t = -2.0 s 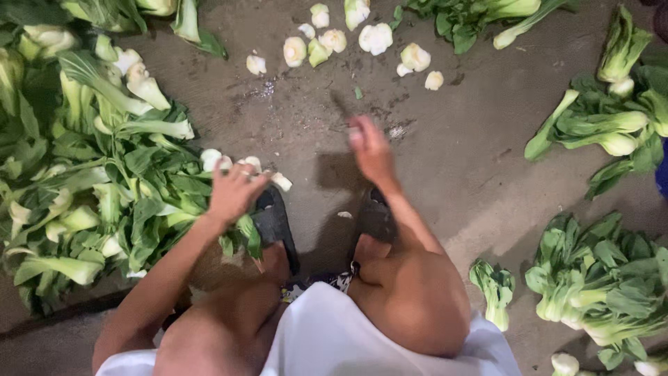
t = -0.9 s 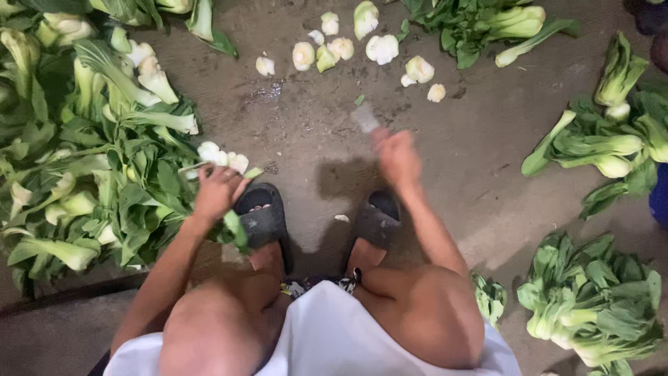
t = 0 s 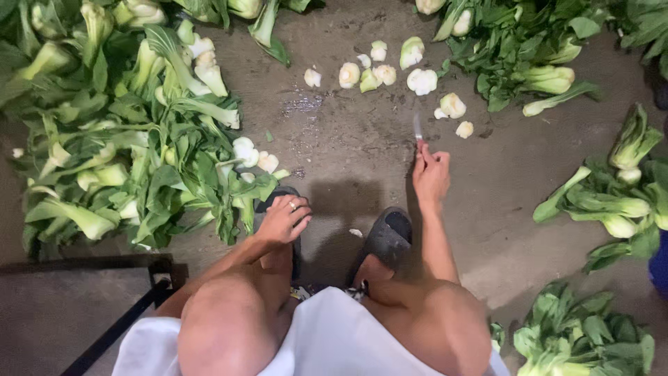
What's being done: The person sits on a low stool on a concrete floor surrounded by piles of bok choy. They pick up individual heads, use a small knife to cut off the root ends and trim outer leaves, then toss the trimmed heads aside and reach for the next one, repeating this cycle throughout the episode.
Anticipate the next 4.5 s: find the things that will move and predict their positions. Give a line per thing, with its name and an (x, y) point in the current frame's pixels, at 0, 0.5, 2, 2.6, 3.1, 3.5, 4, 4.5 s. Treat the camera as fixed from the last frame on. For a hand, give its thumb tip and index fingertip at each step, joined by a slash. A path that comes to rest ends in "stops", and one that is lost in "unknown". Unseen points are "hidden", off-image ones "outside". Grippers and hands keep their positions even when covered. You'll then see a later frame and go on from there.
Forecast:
small knife with red handle: (419, 140) (401, 153) (391, 206) (367, 206) (374, 206) (398, 204) (402, 185) (425, 164)
small bok choy head: hidden hidden hidden hidden (449, 82) (311, 91) (316, 86) (316, 84)
pale-stemmed bok choy head: (543, 79) (543, 79) (543, 79) (525, 83) (469, 108) (345, 148) (319, 154) (319, 154)
thick bok choy head: hidden hidden hidden hidden (474, 87) (353, 123) (330, 129) (330, 129)
large green bok choy head: hidden hidden hidden hidden hidden (363, 97) (311, 95) (311, 95)
left hand: (309, 220)/(310, 212) (307, 218)/(308, 210) (363, 143)/(362, 124) (477, 91)/(478, 43) (426, 79)/(426, 70) (287, 133)/(290, 117) (319, 98)/(308, 63) (326, 106)/(313, 69)
right hand: (408, 156)/(415, 163) (405, 158)/(406, 147) (394, 210)/(390, 203) (368, 216)/(363, 209) (376, 213)/(371, 205) (397, 212)/(395, 208) (400, 199)/(402, 196) (412, 176)/(409, 176)

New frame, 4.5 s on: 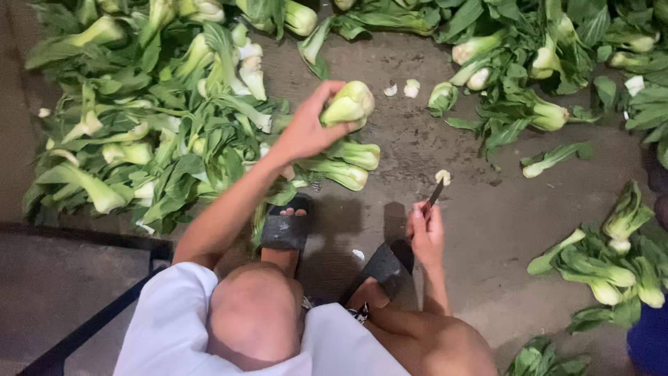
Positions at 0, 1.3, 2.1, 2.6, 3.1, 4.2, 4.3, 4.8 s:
small knife with red handle: (431, 201) (406, 193) (495, 233) (444, 220) (365, 215) (362, 217) (362, 221) (401, 213)
small bok choy head: (345, 107) (360, 201) (439, 225) (406, 231) (375, 231) (374, 237) (373, 238) (378, 244)
pale-stemmed bok choy head: (340, 173) (340, 173) (340, 173) (343, 181) (359, 186) (360, 201) stops
left hand: (351, 129)/(345, 92) (362, 215)/(372, 196) (349, 210)/(346, 195) (327, 196)/(329, 175) (346, 221)/(345, 188) (343, 230)/(341, 208) (342, 232)/(344, 210) (347, 226)/(354, 212)
right hand: (417, 210)/(414, 209) (415, 197)/(414, 203) (446, 229)/(468, 219) (402, 236)/(419, 217) (361, 235)/(381, 221) (364, 238)/(381, 225) (366, 238)/(381, 224) (377, 250)/(375, 222)

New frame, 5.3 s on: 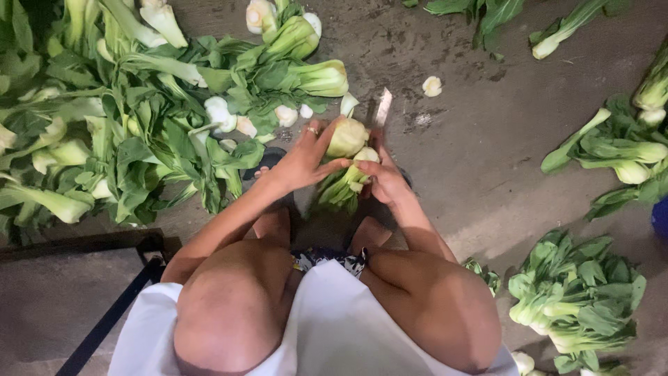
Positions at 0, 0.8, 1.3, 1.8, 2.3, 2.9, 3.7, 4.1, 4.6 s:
small knife with red handle: (379, 120) (380, 130) (392, 134) hidden hidden (385, 129) (375, 122) (371, 119) (432, 160)
small bok choy head: (358, 169) (368, 168) (371, 173) (361, 180) (357, 175) (356, 184) (373, 159) (339, 172) (385, 167)
pale-stemmed bok choy head: (344, 143) (348, 161) (352, 158) (328, 136) (331, 143) (317, 151) (318, 157) (323, 146) (375, 167)
left hand: (346, 163)/(339, 121) (330, 145)/(326, 136) (328, 136)/(313, 132) (343, 162)/(321, 128) (345, 169)/(328, 136) (299, 123)/(338, 142) (320, 176)/(324, 142) (304, 132)/(336, 121) (299, 117)/(295, 100)
right hand: (360, 163)/(360, 130) (370, 161)/(358, 143) (376, 172)/(363, 147) (348, 188)/(363, 162) (346, 183)/(362, 162) (366, 180)/(362, 156) (362, 174)/(376, 149) (352, 164)/(349, 144) (413, 167)/(397, 166)

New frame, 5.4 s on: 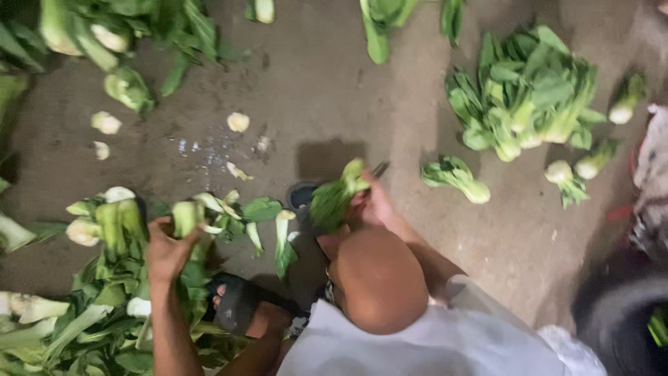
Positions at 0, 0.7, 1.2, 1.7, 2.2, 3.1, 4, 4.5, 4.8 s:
small knife with red handle: (376, 172) (316, 190) (251, 209) (259, 205) (277, 132) (262, 118) (282, 159) (307, 147) (303, 142)
small bok choy head: (339, 195) outside stops
pale-stemmed bok choy head: (331, 202) (370, 95) outside stops
thick bok choy head: (188, 221) (202, 231) (225, 220) (225, 218) (239, 220) (257, 181) (284, 208) (305, 196) (347, 122)
large green bok choy head: (121, 227) (121, 227) (121, 227) (121, 227) (121, 227) (121, 227) (121, 227) (127, 220) (133, 214)
left hand: (199, 227)/(174, 223) (254, 224)/(210, 206) (268, 204)/(230, 198) (271, 201)/(230, 198) (280, 208)/(243, 195) (233, 219)/(218, 213) (267, 209)/(261, 197) (182, 223)/(132, 224) (172, 214)/(118, 217)
right hand: (368, 164)/(359, 167) (282, 180)/(284, 172) (255, 194)/(270, 189) (256, 184)/(270, 189) (276, 136)/(295, 149) (275, 167)/(264, 152) (300, 196)/(281, 178) (312, 164)/(302, 173) (371, 98)/(354, 95)

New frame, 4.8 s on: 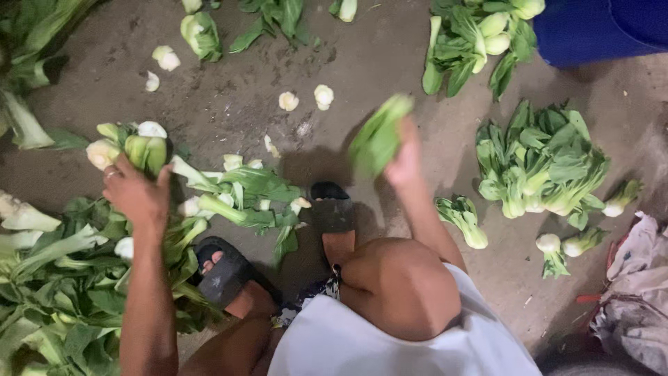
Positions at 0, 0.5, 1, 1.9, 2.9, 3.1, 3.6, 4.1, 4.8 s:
small knife with red handle: (328, 141) (330, 127) (281, 201) hidden hidden hidden (394, 110) (384, 104) (355, 114)
thick bok choy head: (380, 136) (423, 74) outside stops
large green bok choy head: (147, 155) (191, 194) (252, 199) (266, 183) (336, 178) (482, 51) (533, 11) stops
bunch of loose bok choy trimmings: (240, 193) (240, 193) (240, 193) (240, 193) (240, 193) (240, 193) (275, 186) (238, 163) (220, 155)
left hand: (175, 167)/(121, 152) (223, 209)/(197, 174) (293, 209)/(257, 176) (262, 179)/(266, 166) (205, 195)/(185, 176) (205, 200)/(171, 183) (331, 217)/(338, 187) (278, 140)/(274, 126) (268, 156)/(271, 129)
right hand: (406, 122)/(390, 114) (323, 154)/(317, 157) (284, 203)/(302, 187) (290, 189)/(288, 167) (345, 142)/(335, 149) (492, 76)/(480, 75) (388, 101)/(387, 99) (371, 110)/(368, 105) (344, 126)/(339, 119)

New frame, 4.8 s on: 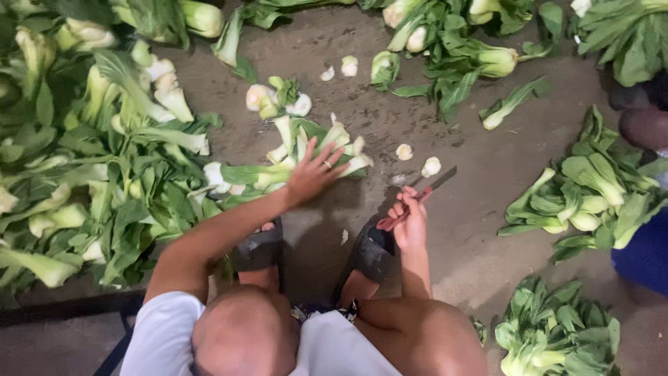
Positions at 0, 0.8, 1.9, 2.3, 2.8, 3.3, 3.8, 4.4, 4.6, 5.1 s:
small knife with red handle: (423, 194) (458, 176) hidden hidden hidden (383, 145) (380, 129) (401, 167) (403, 176) (415, 199)
bunch of loose bok choy trimmings: (313, 151) (129, 114) (155, 123) stops
bunch of leafy bok choy: (454, 57) (454, 57) (417, 61) (329, 148) (310, 162) (301, 156) stops
leafy bok choy head: (482, 8) (482, 8) (482, 8) (344, 92) (320, 107) (334, 183) (309, 196) (87, 204) (24, 226) (24, 226)
curved bok choy head: hidden hidden outside (327, 43) (305, 71) (305, 71) (305, 71) (305, 71) (305, 71) (313, 77)
left hand: (334, 176)/(354, 159) (153, 142)/(130, 118) (410, 40)/(387, 11) (297, 148)/(280, 130) (291, 187)/(274, 158) (323, 183)/(343, 164) (315, 210)/(302, 175) (142, 203)/(71, 197) (155, 165)/(102, 145) (301, 90)/(313, 59)
right hand: (408, 197)/(408, 189) (439, 174)/(438, 164) (433, 61)/(457, 57) (356, 159)/(365, 145) (333, 138)/(338, 101) (369, 163)/(363, 150) (355, 164)/(354, 165) (387, 175)/(377, 173) (395, 179)/(385, 177) (404, 203)/(394, 199)

